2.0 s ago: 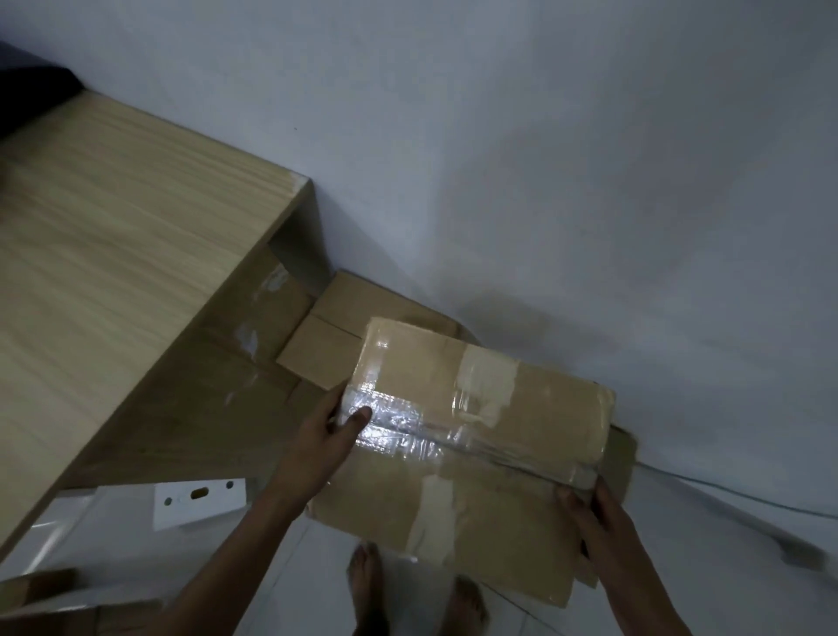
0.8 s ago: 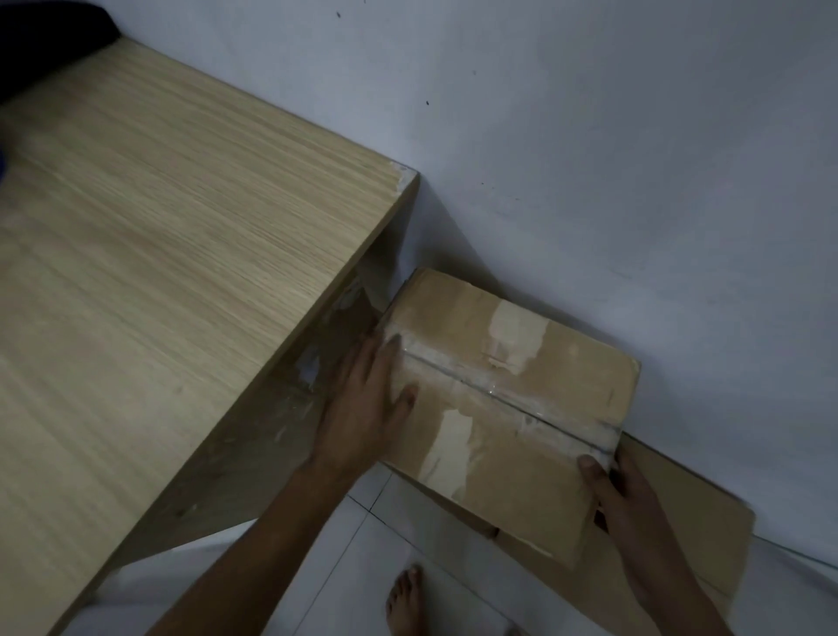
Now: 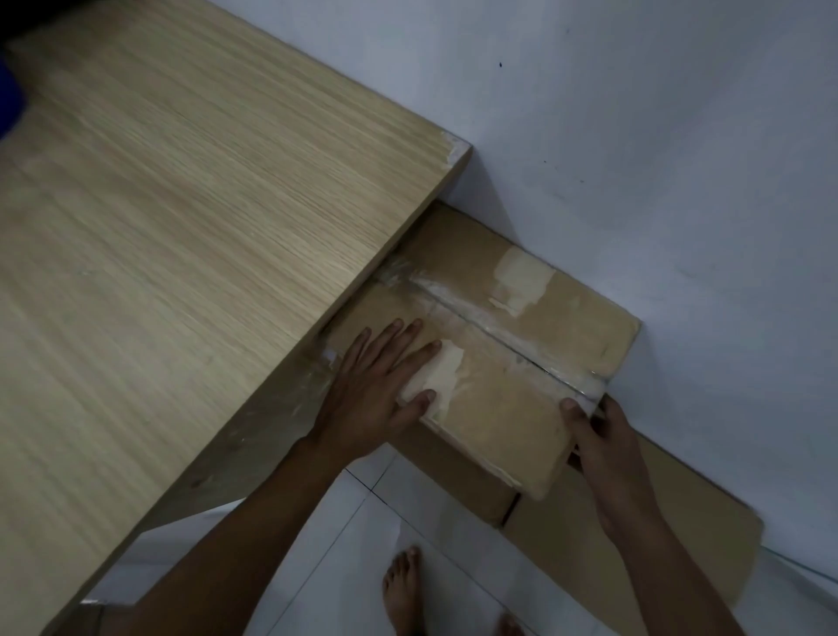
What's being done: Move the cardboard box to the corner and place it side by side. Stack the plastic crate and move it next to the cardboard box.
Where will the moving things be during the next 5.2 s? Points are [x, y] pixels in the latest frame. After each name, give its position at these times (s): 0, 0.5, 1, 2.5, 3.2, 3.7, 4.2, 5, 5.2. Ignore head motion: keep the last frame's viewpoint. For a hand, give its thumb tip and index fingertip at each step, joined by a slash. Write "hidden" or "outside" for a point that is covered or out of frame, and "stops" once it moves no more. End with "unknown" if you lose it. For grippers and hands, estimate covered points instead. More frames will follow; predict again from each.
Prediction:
taped cardboard box: [484, 341] [486, 350] [467, 464] hidden hidden hidden hidden hidden hidden
left hand: [427, 391]/[432, 342] [435, 423]/[438, 383] outside outside outside outside outside outside outside
right hand: [567, 400]/[573, 377] [577, 449]/[587, 419] outside outside outside outside outside outside outside

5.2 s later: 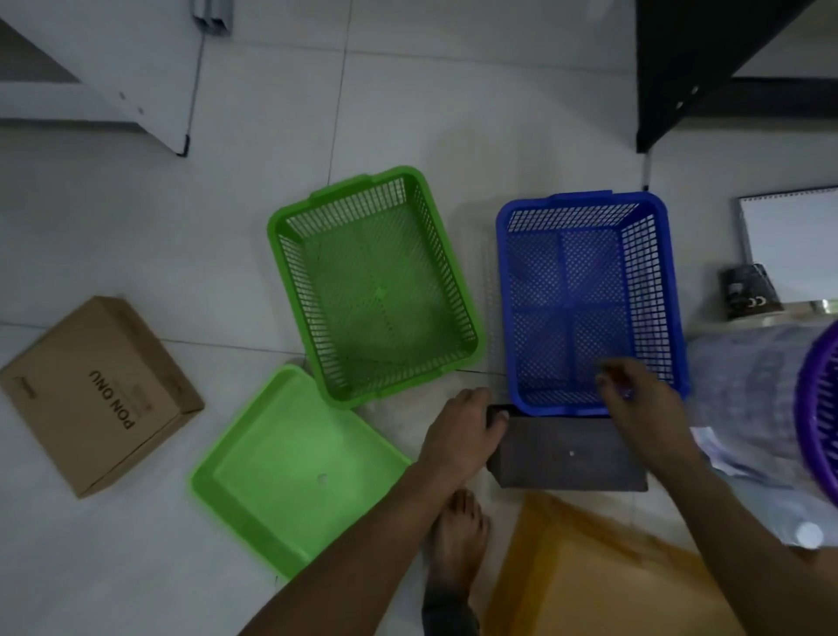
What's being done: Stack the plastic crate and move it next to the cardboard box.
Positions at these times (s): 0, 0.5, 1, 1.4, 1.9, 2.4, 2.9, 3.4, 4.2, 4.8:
blue rectangular plastic crate: [589, 304] [590, 304] [599, 295] [511, 302] [339, 400] [293, 461] [362, 294] [372, 273] [385, 291] [280, 509]
left hand: [502, 410]/[488, 396] [533, 364]/[527, 355] [501, 344]/[502, 332] [386, 372]/[385, 357] [190, 486]/[201, 469] [159, 590]/[158, 572] [274, 388]/[263, 386] [299, 352]/[292, 351] [305, 383]/[301, 365] [239, 634]/outside
right hand: [603, 378]/[598, 367] [656, 356]/[665, 338] [677, 339]/[684, 339] [594, 356]/[592, 358] [433, 441]/[441, 439] [398, 496]/[405, 485] [450, 298]/[460, 276] [449, 271]/[456, 253] [466, 339]/[468, 311] [380, 499]/[365, 474]

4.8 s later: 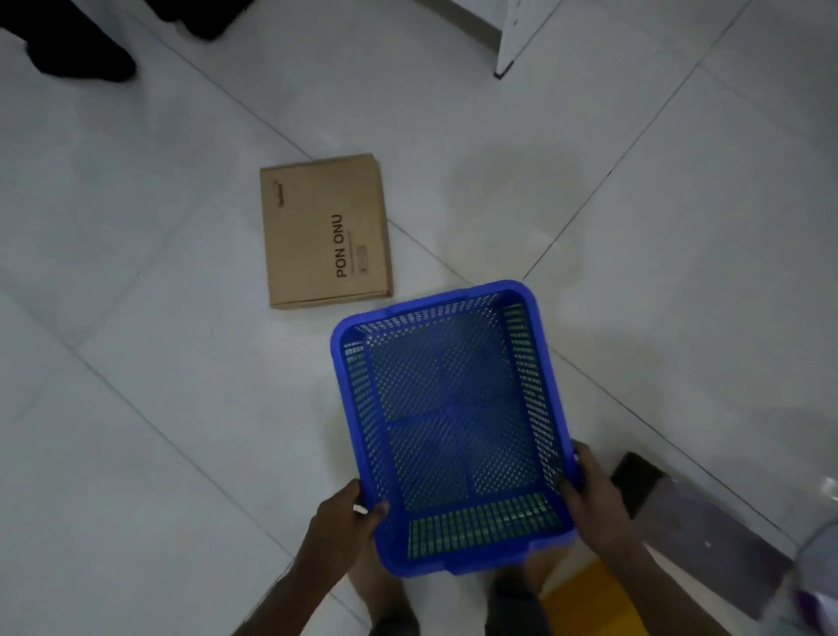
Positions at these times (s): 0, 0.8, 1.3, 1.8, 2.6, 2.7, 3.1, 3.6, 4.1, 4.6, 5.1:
blue rectangular plastic crate: [454, 426] [441, 420] [411, 448] outside outside outside outside outside outside outside outside
left hand: [387, 503]/[378, 503] [388, 440]/[380, 432] [323, 480]/[318, 456] outside unknown
right hand: [558, 476]/[554, 447] [521, 439]/[527, 416] [502, 462]/[504, 428] [109, 628]/[100, 550] outside outside outside outside outside outside outside

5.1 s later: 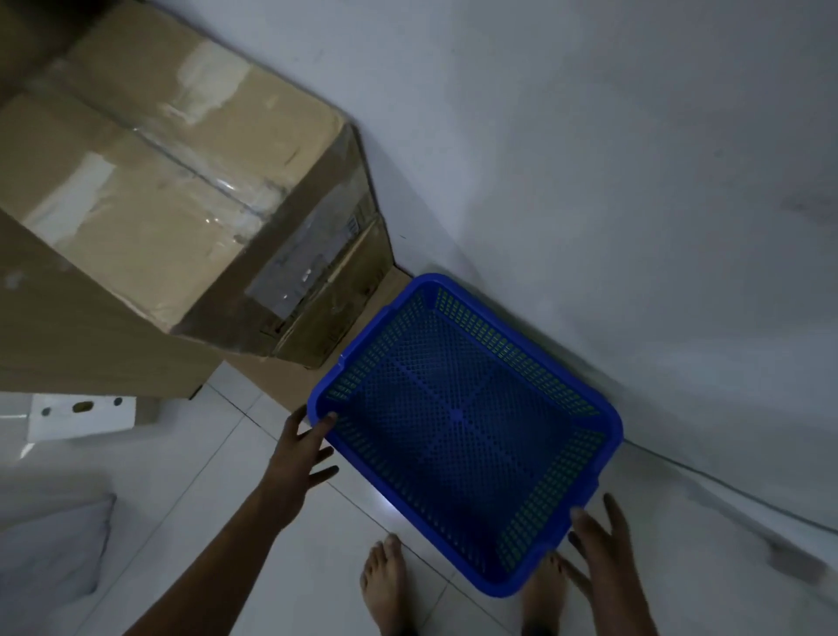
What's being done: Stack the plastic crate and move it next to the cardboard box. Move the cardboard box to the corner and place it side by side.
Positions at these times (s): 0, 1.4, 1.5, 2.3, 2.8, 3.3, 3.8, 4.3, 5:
blue rectangular plastic crate: [465, 428] [471, 416] [461, 410] [439, 390] [397, 407] stops
left hand: [334, 411]/[317, 401] [356, 431]/[342, 408] [346, 424]/[332, 402] [331, 400]/[325, 397] [240, 541]/[259, 492] unknown
right hand: [567, 504]/[603, 488] [555, 489]/[565, 466] [543, 479]/[553, 456] [515, 463]/[523, 434] [508, 460]/[497, 413] unknown

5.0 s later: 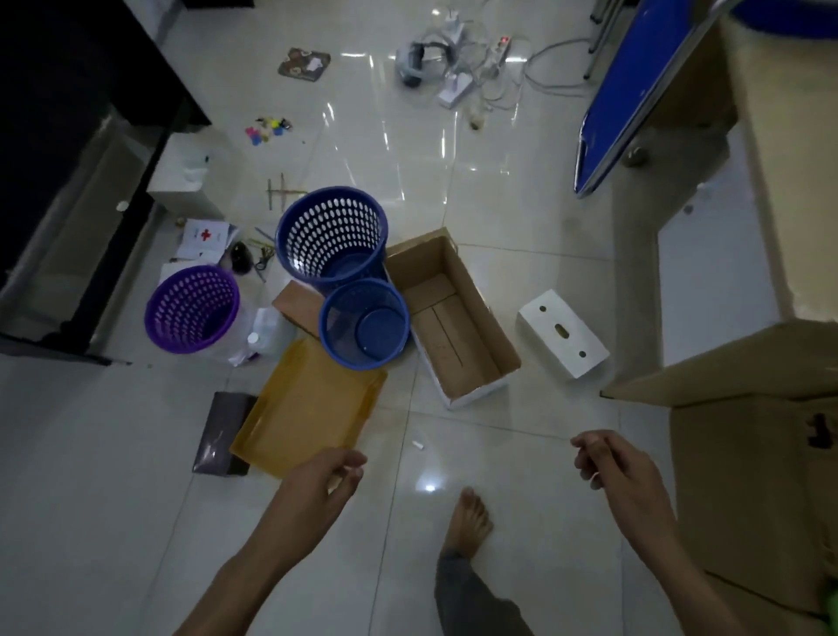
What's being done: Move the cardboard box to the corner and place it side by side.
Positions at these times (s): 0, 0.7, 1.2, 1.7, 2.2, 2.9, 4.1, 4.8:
open cardboard box with white sides: [449, 319] [449, 319] [447, 336] [441, 344] [480, 368] [544, 490] [631, 495] [653, 499]
left hand: [358, 472]/[367, 464] [433, 251]/[436, 251] [427, 241]/[425, 231] [426, 254]/[421, 245] [468, 269]/[469, 260] [581, 382]/[579, 369] [639, 435]/[633, 426] [646, 434]/[653, 423]
right hand: [587, 430]/[569, 451] [571, 301]/[555, 301] [514, 349]/[528, 350] [489, 384]/[497, 381] [533, 421]/[541, 424] [613, 609]/[621, 619] [665, 604]/[694, 608] [682, 606]/[711, 624]

